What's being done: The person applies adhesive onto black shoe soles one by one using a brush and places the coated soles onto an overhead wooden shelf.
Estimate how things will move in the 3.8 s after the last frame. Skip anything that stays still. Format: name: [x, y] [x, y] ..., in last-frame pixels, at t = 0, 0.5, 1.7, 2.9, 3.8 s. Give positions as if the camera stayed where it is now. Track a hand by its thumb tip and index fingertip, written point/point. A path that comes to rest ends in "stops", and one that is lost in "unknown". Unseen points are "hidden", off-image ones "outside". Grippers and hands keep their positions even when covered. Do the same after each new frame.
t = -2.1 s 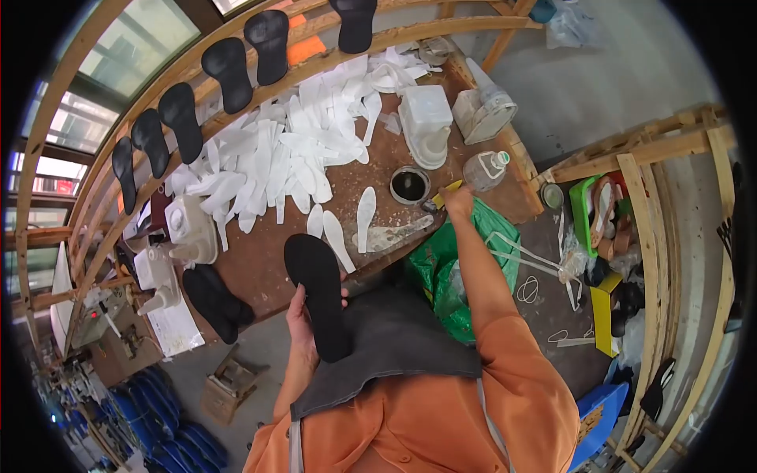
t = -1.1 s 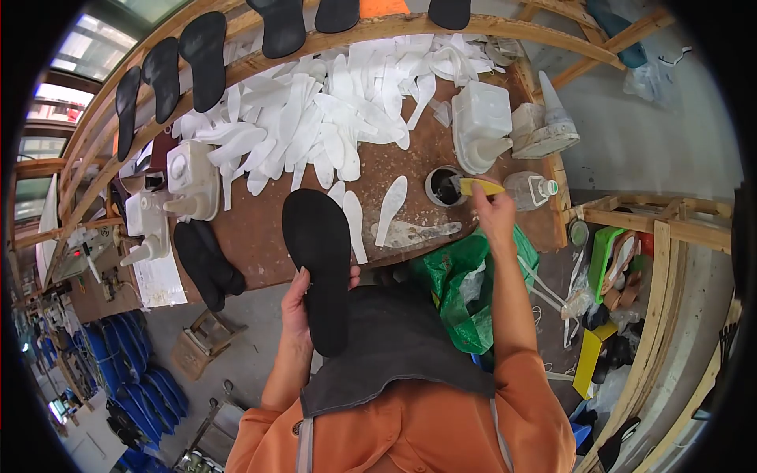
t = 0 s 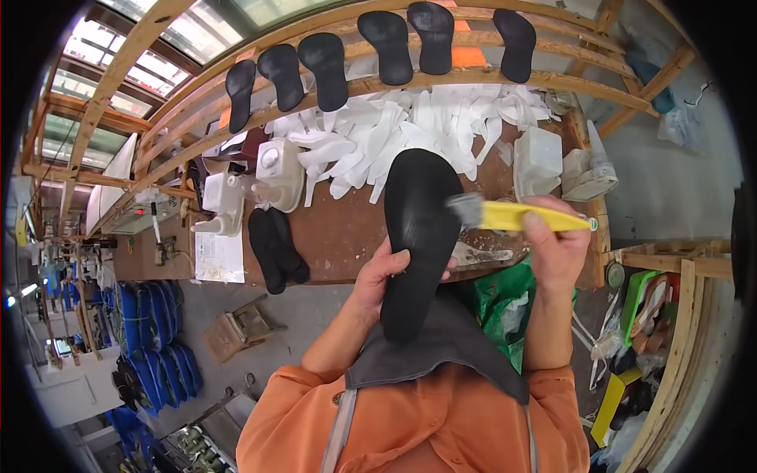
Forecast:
yellow-handled glue brush: [515, 216] [478, 192] [405, 281] [411, 363] [418, 231]
black shoe sole: [418, 242] [408, 259] [393, 210] [337, 205] [336, 225]
left hand: [407, 260]/[426, 229] [372, 302]/[411, 256] [277, 237]/[375, 189] [248, 203]/[299, 156] [263, 256]/[287, 203]
right hand: [526, 220]/[526, 197] [492, 191]/[496, 153] [397, 334]/[383, 336] [424, 349]/[412, 361] [434, 213]/[427, 184]

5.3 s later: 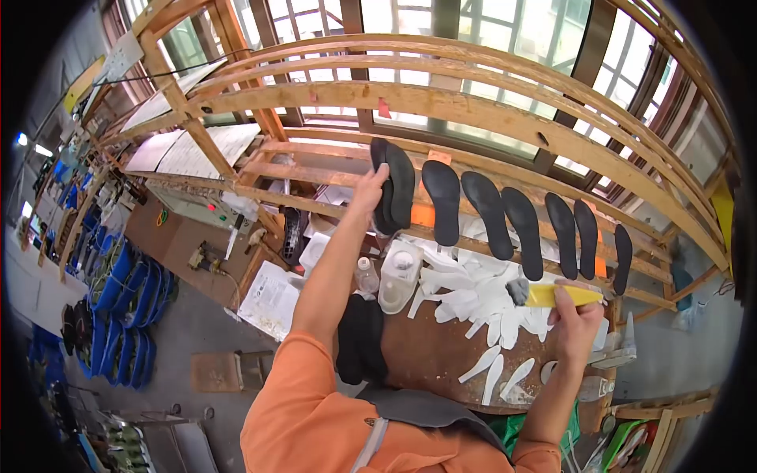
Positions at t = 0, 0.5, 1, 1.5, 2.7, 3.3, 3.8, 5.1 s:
yellow-handled glue brush: [552, 294] [552, 303] [609, 316] [624, 343] [547, 399] [554, 422] [552, 438] [621, 333]
black shoe sole: hidden [456, 318] [524, 364] [536, 364] [516, 325] [506, 328] [487, 323] [507, 362]
left hand: [379, 167]/[389, 168] [462, 326]/[469, 299] [518, 388]/[534, 355] [532, 389]/[550, 357] [520, 339]/[539, 321] [519, 335]/[544, 319] [502, 331]/[534, 308] [513, 389]/[533, 348]
right hand: [561, 290]/[559, 283] [560, 307]/[561, 291] [616, 317]/[618, 305] [627, 352]/[632, 342] [555, 417]/[556, 413] [554, 437]/[553, 438] [562, 444]/[561, 445] [654, 304]/[652, 289]

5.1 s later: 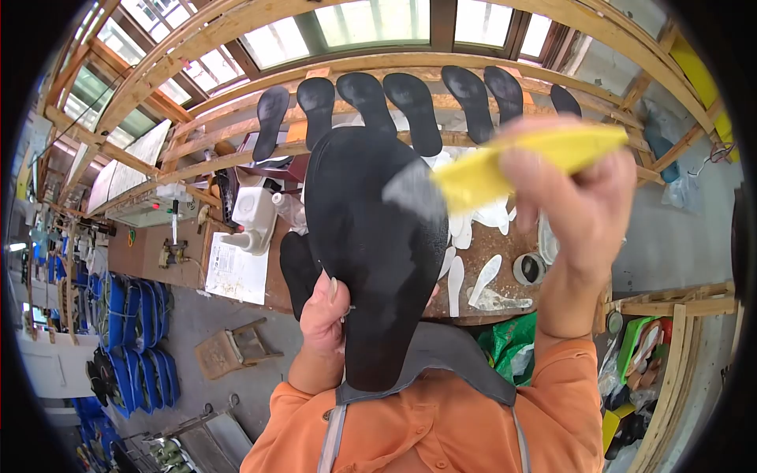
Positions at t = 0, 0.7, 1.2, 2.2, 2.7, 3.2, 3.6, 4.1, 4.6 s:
yellow-handled glue brush: [503, 169] [429, 107] [471, 190] [560, 270] [574, 258] [566, 232] [582, 220] [500, 265] [460, 333]
black shoe sole: [378, 254] [280, 204] [204, 135] [234, 137] stops
black shoe sole: hidden hidden hidden [467, 268] [498, 266] [508, 273] [508, 265] [473, 233] [438, 226]
left hand: [340, 284]/[364, 225] [253, 199]/[266, 181] [202, 119]/[211, 120] [447, 262]/[459, 256] [485, 273]/[487, 239] [479, 309]/[493, 260] [482, 311]/[495, 257] [381, 227]/[459, 205] [374, 209]/[433, 174]
right hand: [551, 103]/[537, 81] [444, 92]/[439, 83] [472, 185]/[471, 178] [556, 268]/[556, 270] [583, 256]/[581, 248] [577, 222]/[579, 206] [589, 228]/[588, 217] [494, 305]/[490, 302] [479, 331]/[474, 325]

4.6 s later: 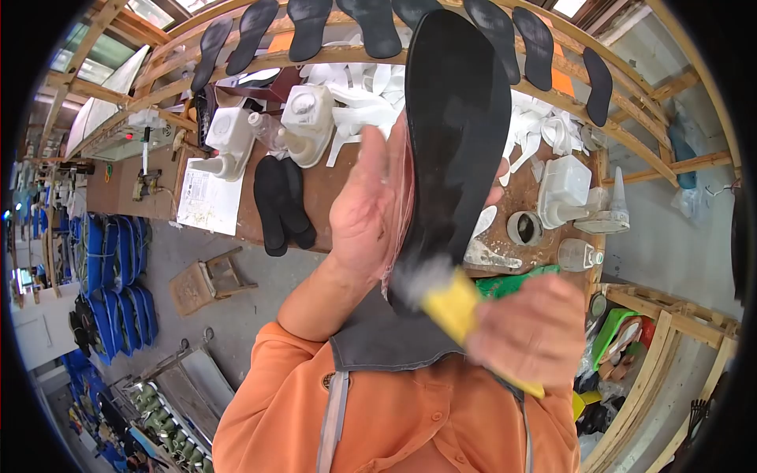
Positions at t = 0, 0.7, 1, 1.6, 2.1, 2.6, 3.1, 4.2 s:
yellow-handled glue brush: [461, 313] [481, 371] [505, 379] [639, 188] [709, 125] [628, 138] [568, 140] [482, 242]
black shoe sole: [450, 160] [408, 205] [415, 221] [485, 228] [581, 268] [437, 45] [455, 8] [455, 8]
black shoe sole: hidden hidden hidden hidden hidden hidden [459, 168] [499, 173]
left hand: [360, 121]/[451, 88] [347, 134]/[432, 97] [342, 149]/[409, 92] [377, 217]/[404, 143] [471, 288]/[513, 188] [416, 27]/[416, 18] [455, 191]/[460, 122] [469, 259]/[482, 160]
right hand: [485, 314]/[481, 308] [499, 362]/[493, 368] [521, 371]/[519, 371] [669, 194]/[672, 170] [723, 148]/[710, 125] [644, 133]/[636, 123] [581, 142]/[581, 120] [504, 283]/[507, 280]

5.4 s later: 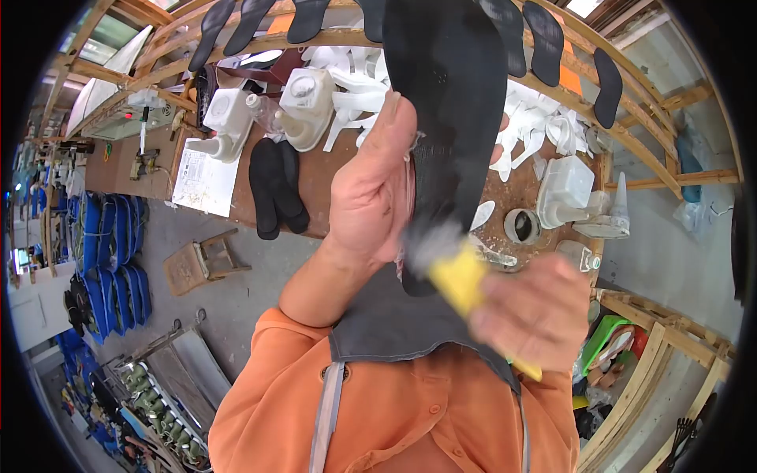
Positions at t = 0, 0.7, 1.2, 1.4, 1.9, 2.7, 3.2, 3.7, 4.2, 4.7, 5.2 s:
yellow-handled glue brush: [467, 284] [474, 315] [543, 319] [522, 240] [570, 183] [590, 75] [575, 178] [536, 229] stops
black shoe sole: [444, 130] [407, 131] [393, 128] [397, 124] [402, 153] [428, 169] [315, 4] [308, 5] stops
pink insole: hidden hidden hidden hidden hidden hidden hidden [316, 214] [285, 252] [221, 257] [228, 226]
stack of black shoe soles: [277, 187] [277, 187] [277, 187] [277, 187] [277, 187] [277, 187] [277, 187] [277, 187] [277, 187] [255, 195] [259, 192]
left hand: [377, 100]/[450, 73] [344, 76]/[407, 44] [327, 79]/[395, 33] [362, 84]/[426, 35] [337, 160]/[423, 97] [401, 175]/[428, 113] outside [322, 206]/[321, 189] [260, 237]/[287, 226] [213, 250]/[221, 242] [224, 220]/[235, 213]
right hand: [481, 333]/[476, 332] [491, 351]/[483, 355] [564, 340]/[565, 329] [571, 257]/[569, 227] [655, 207]/[653, 170] unknown

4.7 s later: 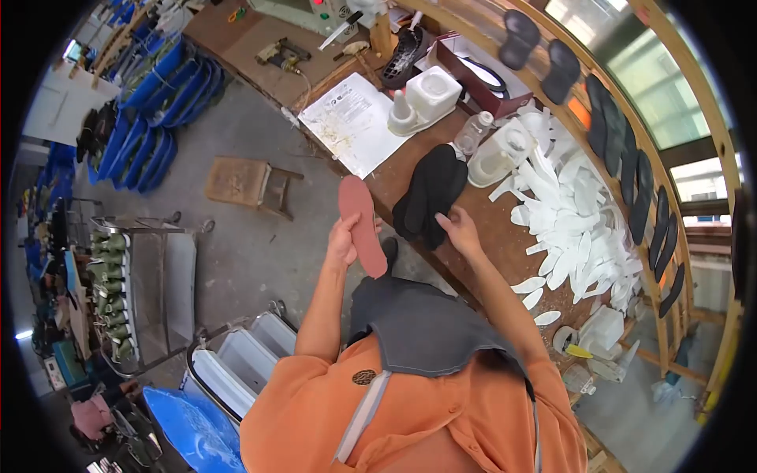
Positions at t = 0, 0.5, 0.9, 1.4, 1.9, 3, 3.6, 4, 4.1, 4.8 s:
pink insole: [361, 226] [377, 198] [399, 201] [404, 204] [403, 220] [504, 255] hidden hidden hidden hidden
stack of black shoe soles: [431, 195] [429, 192] [436, 190] [475, 185] [432, 189] [513, 263] [519, 252] [535, 286] [528, 298] [562, 360]
left hand: [360, 214]/[369, 210] [379, 190]/[392, 192] [402, 196]/[412, 198] [405, 198]/[414, 201] [398, 217]/[408, 218] [486, 252]/[495, 235] [481, 242]/[484, 222] [520, 255]/[526, 292] [515, 261]/[523, 299] [547, 334]/[546, 346]
right hand: [441, 221]/[451, 214] [457, 221]/[461, 213] [437, 218]/[437, 228] [494, 206]/[489, 201] [427, 212]/[430, 217] [500, 279]/[519, 265] [521, 265]/[526, 263] [553, 259]/[547, 251] [548, 267]/[541, 259] [586, 359]/[583, 364]

